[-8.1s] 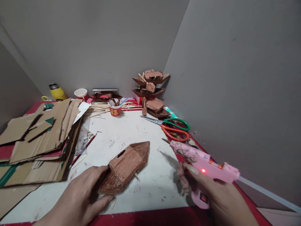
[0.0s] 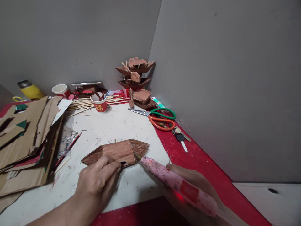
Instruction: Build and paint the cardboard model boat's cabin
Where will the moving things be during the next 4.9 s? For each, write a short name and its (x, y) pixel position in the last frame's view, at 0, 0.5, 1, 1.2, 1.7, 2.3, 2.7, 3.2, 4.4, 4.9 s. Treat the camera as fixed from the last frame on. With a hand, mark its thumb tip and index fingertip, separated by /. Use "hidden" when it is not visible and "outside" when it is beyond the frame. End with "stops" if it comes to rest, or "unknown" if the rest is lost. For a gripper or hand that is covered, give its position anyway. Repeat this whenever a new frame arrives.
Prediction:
brown cardboard model boat: (118, 153) (118, 153) (118, 153) (118, 153) (118, 156) (120, 154) (122, 153) (123, 153) stops
pink hot glue gun: (178, 185) (177, 184) (177, 166) (166, 159) (175, 163) hidden hidden hidden hidden hidden
left hand: (115, 171)/(123, 167) (117, 173)/(122, 164) (113, 178)/(119, 173) (104, 177)/(105, 179) (87, 167)/(86, 163) (88, 157)/(92, 144) (102, 168)/(99, 146) (109, 172)/(104, 148) (109, 173)/(104, 149) (105, 173)/(100, 149)
right hand: (159, 185)/(146, 166) (159, 185)/(145, 164) (163, 167)/(167, 170) (165, 165)/(171, 164) (178, 173)/(180, 162) (119, 178)/(109, 174) (118, 175)/(112, 174) (116, 173)/(117, 176) (121, 169)/(122, 166) (136, 164)/(127, 140)

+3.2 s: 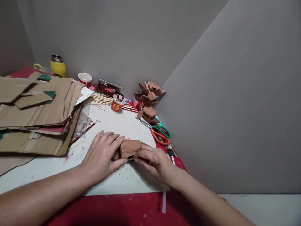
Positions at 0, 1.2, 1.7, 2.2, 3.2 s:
left hand: (125, 159)/(124, 138) (124, 160)/(124, 139) (122, 159)/(124, 137) (121, 158)/(125, 136) (136, 161)/(138, 161)
right hand: (136, 159)/(134, 163) (142, 156)/(142, 155) (146, 159)/(144, 138) (147, 163)/(143, 140) (151, 162)/(146, 144)

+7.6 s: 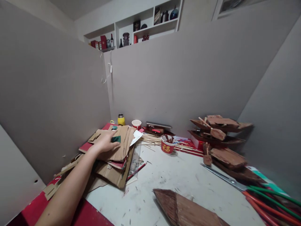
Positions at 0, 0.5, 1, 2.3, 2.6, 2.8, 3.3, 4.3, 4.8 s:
scissors with green and orange handles: (256, 195) (256, 195) (256, 195) (261, 201) (257, 197) (257, 192) outside outside outside
small cardboard piece with a green corner: (114, 139) (112, 130) (177, 188) (183, 218) (177, 214) (174, 211) (166, 205) outside outside
left hand: (117, 137)/(117, 132) (118, 133)/(117, 130) (176, 190)/(171, 183) outside/(177, 202) (186, 224)/(176, 198) (182, 222)/(171, 194) outside/(163, 188) outside outside

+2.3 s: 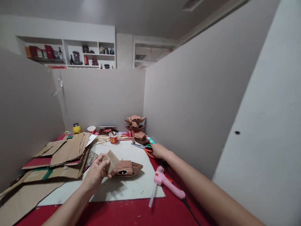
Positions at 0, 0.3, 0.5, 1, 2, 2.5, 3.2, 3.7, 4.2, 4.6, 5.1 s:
scissors with green and orange handles: (147, 149) (147, 148) (146, 146) (154, 152) (132, 186) (134, 190) (135, 191) (138, 191) (133, 207) (123, 218) (129, 212)
small cardboard piece with a green corner: (111, 161) (109, 160) (108, 161) (103, 157) (104, 162) (107, 165) (109, 165) (110, 166) (107, 186) (95, 208) (87, 193)
left hand: (113, 160)/(110, 157) (111, 160)/(110, 156) (109, 160)/(108, 156) (104, 160)/(103, 153) (105, 164)/(106, 161) (108, 166)/(109, 163) (110, 166)/(110, 163) (112, 169)/(113, 166) (110, 186)/(113, 182) (100, 201)/(99, 203) (88, 193)/(84, 182)
right hand: (149, 150)/(149, 147) (147, 147)/(148, 144) (149, 147)/(150, 144) (146, 151)/(147, 150) (129, 192)/(128, 190) (128, 195)/(128, 189) (130, 196)/(132, 194) (132, 195)/(142, 199) (127, 215)/(137, 218) outside (124, 225)/outside

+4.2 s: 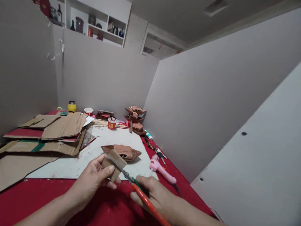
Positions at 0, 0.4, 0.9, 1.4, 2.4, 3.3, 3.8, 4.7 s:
scissors with green and orange handles: (137, 187) (125, 196) (136, 191) (132, 200) (126, 201) (143, 156) (145, 143) (147, 139)
small cardboard piece with a green corner: (113, 165) (97, 184) (90, 169) (99, 175) (96, 180) (81, 172) hidden hidden
left hand: (117, 165)/(119, 162) (102, 179)/(101, 181) (93, 169)/(86, 159) (100, 174)/(92, 163) (99, 178)/(90, 166) (83, 168)/(78, 172) (103, 161)/(99, 170) (100, 166)/(105, 158)
right hand: (131, 194)/(139, 197) (120, 204)/(133, 209) (132, 202)/(131, 203) (132, 219)/(128, 208) (122, 213)/(128, 214) (137, 158)/(143, 165) (148, 144)/(149, 141) (148, 142)/(149, 139)

